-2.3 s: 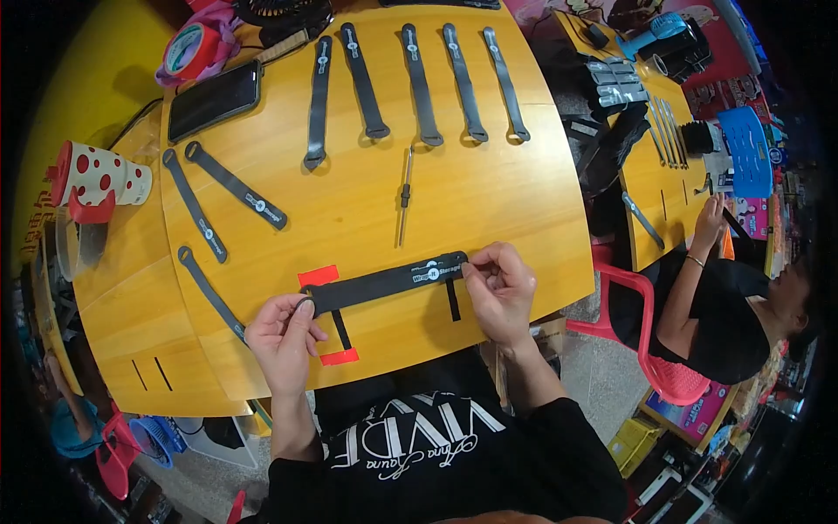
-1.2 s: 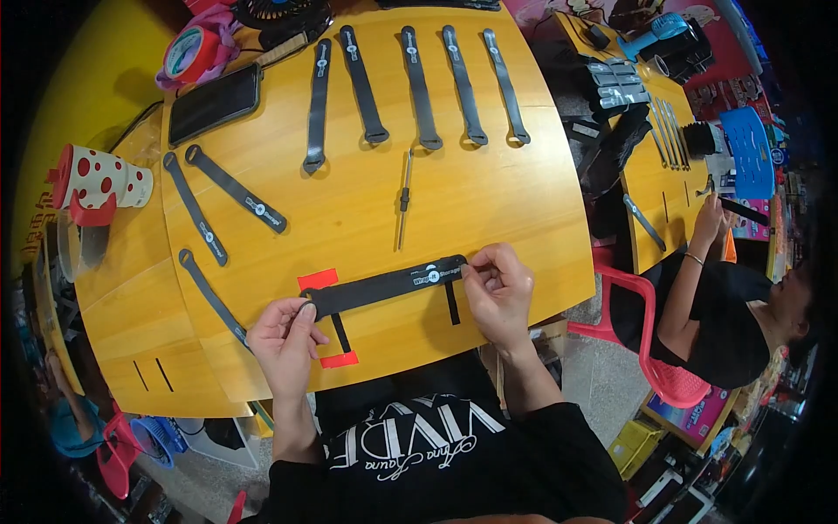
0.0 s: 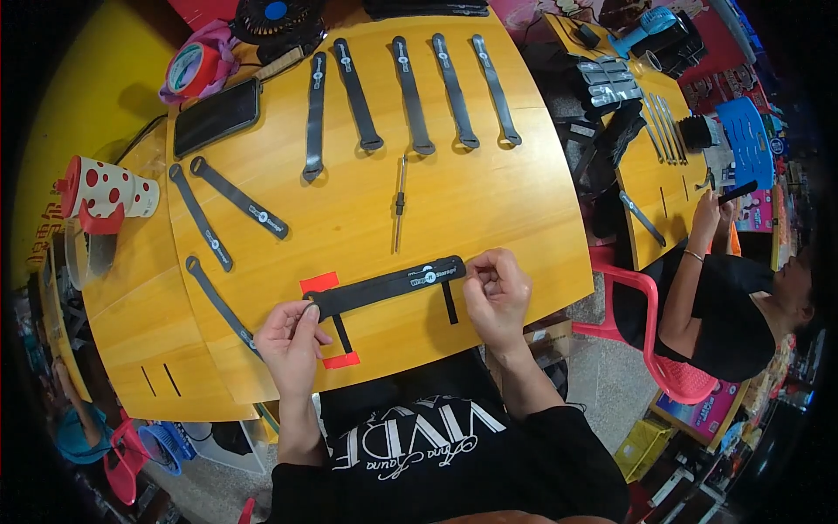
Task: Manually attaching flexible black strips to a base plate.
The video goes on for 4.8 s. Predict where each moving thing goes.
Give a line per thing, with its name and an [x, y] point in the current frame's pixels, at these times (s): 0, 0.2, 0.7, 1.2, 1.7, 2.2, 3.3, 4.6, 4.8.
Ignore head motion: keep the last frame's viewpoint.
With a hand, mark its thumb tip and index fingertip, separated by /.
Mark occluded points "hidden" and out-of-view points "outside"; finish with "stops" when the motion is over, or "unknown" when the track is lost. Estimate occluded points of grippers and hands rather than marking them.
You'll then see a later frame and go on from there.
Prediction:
black strap with white logo: [220, 304] [220, 304] [220, 304] [220, 304] [220, 304] [220, 304] [232, 320] [402, 345] [394, 326]
left hand: [310, 307]/[313, 307] [311, 305]/[313, 304] [321, 306]/[319, 302] [320, 303]/[314, 296] [321, 302]/[311, 296] [314, 302]/[308, 301] [249, 267]/[239, 262] [326, 341]/[326, 338] [319, 329]/[317, 324]
right hand: [474, 271]/[476, 269] [477, 269]/[479, 268] [468, 266]/[467, 262] [469, 264]/[469, 262] [470, 262]/[469, 260] [468, 264]/[467, 263] [481, 282]/[491, 259] [483, 309]/[480, 302] [475, 298]/[471, 287]

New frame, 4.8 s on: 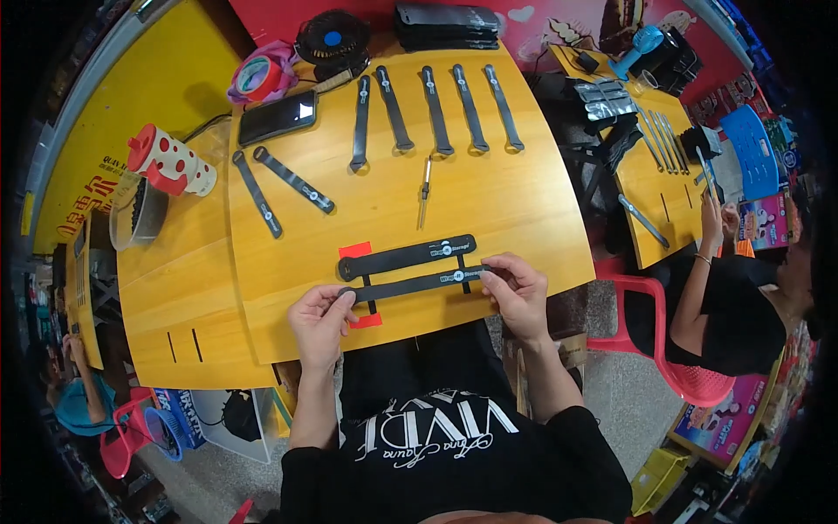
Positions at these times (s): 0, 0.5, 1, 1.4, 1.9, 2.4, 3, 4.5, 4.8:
black strap with white logo: [414, 284] [409, 273] [409, 269] stops
left hand: [349, 294]/[347, 290] [343, 286]/[341, 279] [341, 285]/[339, 278] [341, 285]/[339, 278] [340, 284]/[339, 277] [341, 282]/[339, 277] [340, 281]/[338, 276] [351, 276]/[346, 273] [353, 279]/[344, 273]
right hand: [485, 274]/[482, 264] [481, 261]/[484, 254] [478, 258]/[483, 253] [477, 257]/[482, 252] [477, 257]/[482, 254] [479, 253]/[483, 251] stops

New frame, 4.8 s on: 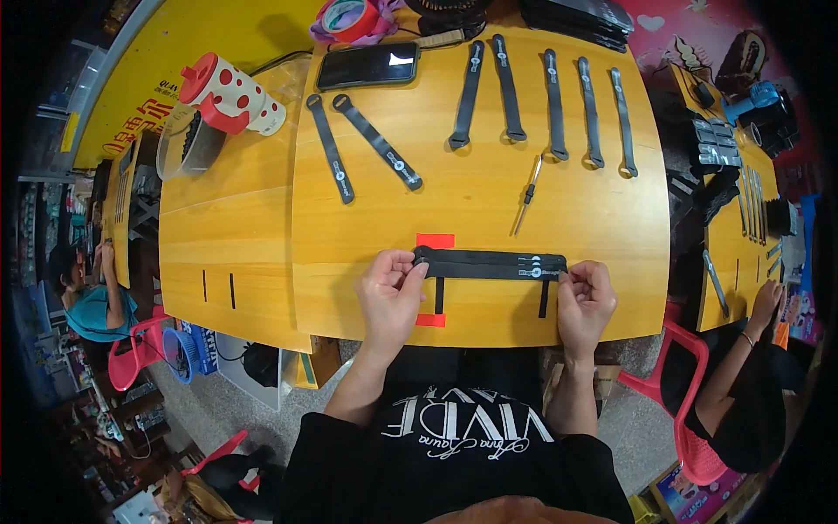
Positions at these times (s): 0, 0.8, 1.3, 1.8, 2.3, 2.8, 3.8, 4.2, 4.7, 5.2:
black strap with white logo: [330, 148] [330, 148] [330, 148] [330, 148] [330, 148] [290, 192] [476, 374] [506, 314] [477, 382] [264, 293]
left hand: [423, 266]/[415, 257] [424, 267]/[413, 257] [420, 260]/[415, 256] [431, 290]/[431, 262] [423, 261]/[417, 238] [321, 206]/[306, 210] [394, 323]/[407, 313] [421, 313]/[429, 294] [446, 319]/[482, 308] [276, 270]/[281, 266]
right hand: [566, 274]/[573, 274] [568, 275]/[573, 276] [565, 271]/[571, 272] [456, 317]/[472, 280] [547, 296]/[572, 268] [556, 293]/[571, 273] [550, 371]/[545, 378] [560, 358]/[559, 360] [508, 403]/[505, 396] [480, 311]/[495, 267]

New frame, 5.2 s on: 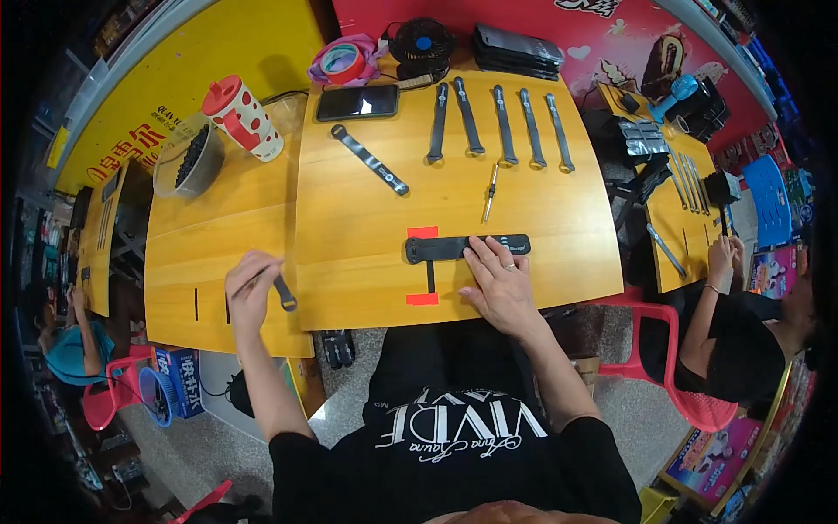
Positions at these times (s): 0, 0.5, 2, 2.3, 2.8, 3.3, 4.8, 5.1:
black strap with white logo: [278, 282] [490, 342] [473, 259] stops
left hand: [285, 266]/[290, 263] [459, 358]/[441, 353] [412, 270]/[408, 259] [405, 269]/[400, 261] [405, 268]/[401, 259] [405, 268]/[399, 260] [414, 265]/[407, 258] [412, 264]/[404, 258]
right hand: [465, 294]/[473, 254] [513, 340]/[512, 288] [537, 268]/[542, 261] [533, 267]/[539, 262] [530, 264]/[537, 259] [530, 262]/[535, 258] stops

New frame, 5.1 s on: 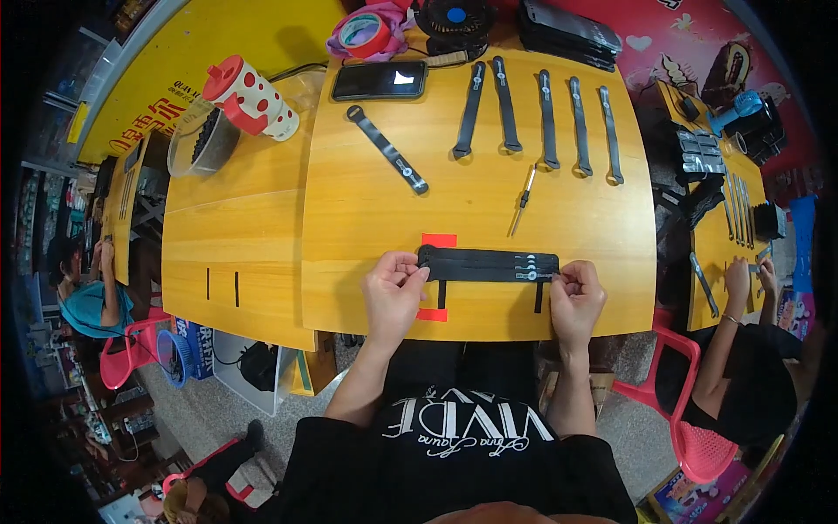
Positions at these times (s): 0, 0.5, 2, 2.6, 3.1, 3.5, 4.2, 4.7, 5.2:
black strap with white logo: [388, 149] [388, 149] [388, 149] [390, 211] [490, 351] [493, 305] [490, 285] stops
left hand: [425, 269]/[416, 261] [425, 269]/[417, 261] [415, 268]/[422, 248] [384, 228]/[379, 221] [423, 342]/[427, 339] [428, 293]/[428, 289] [417, 284]/[404, 270] stops
right hand: [559, 275]/[564, 276] [560, 277]/[564, 278] [573, 307]/[587, 286] [519, 340]/[537, 317] [552, 344]/[551, 342] [560, 312]/[563, 302] [564, 293]/[563, 287] stops

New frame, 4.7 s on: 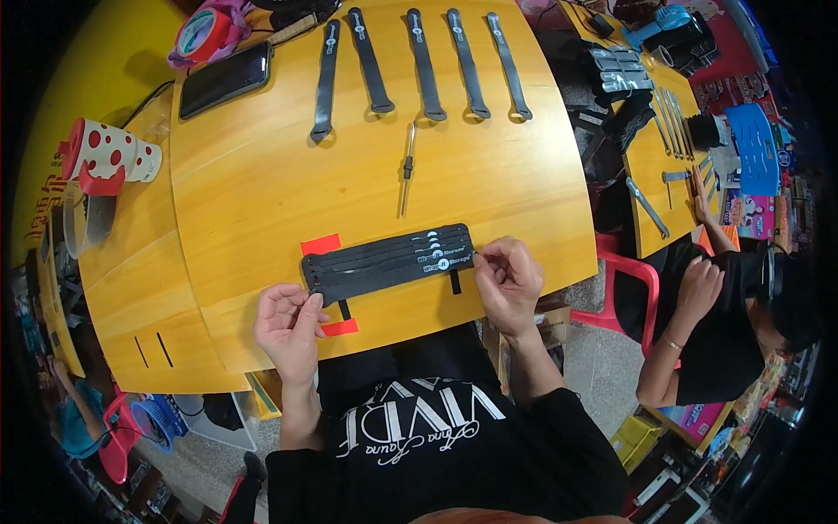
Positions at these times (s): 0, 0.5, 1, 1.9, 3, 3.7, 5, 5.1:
black strap with white logo: [325, 81] [325, 81] [325, 81] [325, 81] [325, 81] [325, 81] [424, 365] [416, 385]
right hand: [480, 257]/[486, 257] [479, 255]/[484, 255] [477, 254]/[482, 253] [483, 251]/[485, 252] [427, 295]/[425, 274] [519, 251]/[530, 231] [435, 356]/[432, 333] [439, 355]/[436, 334]

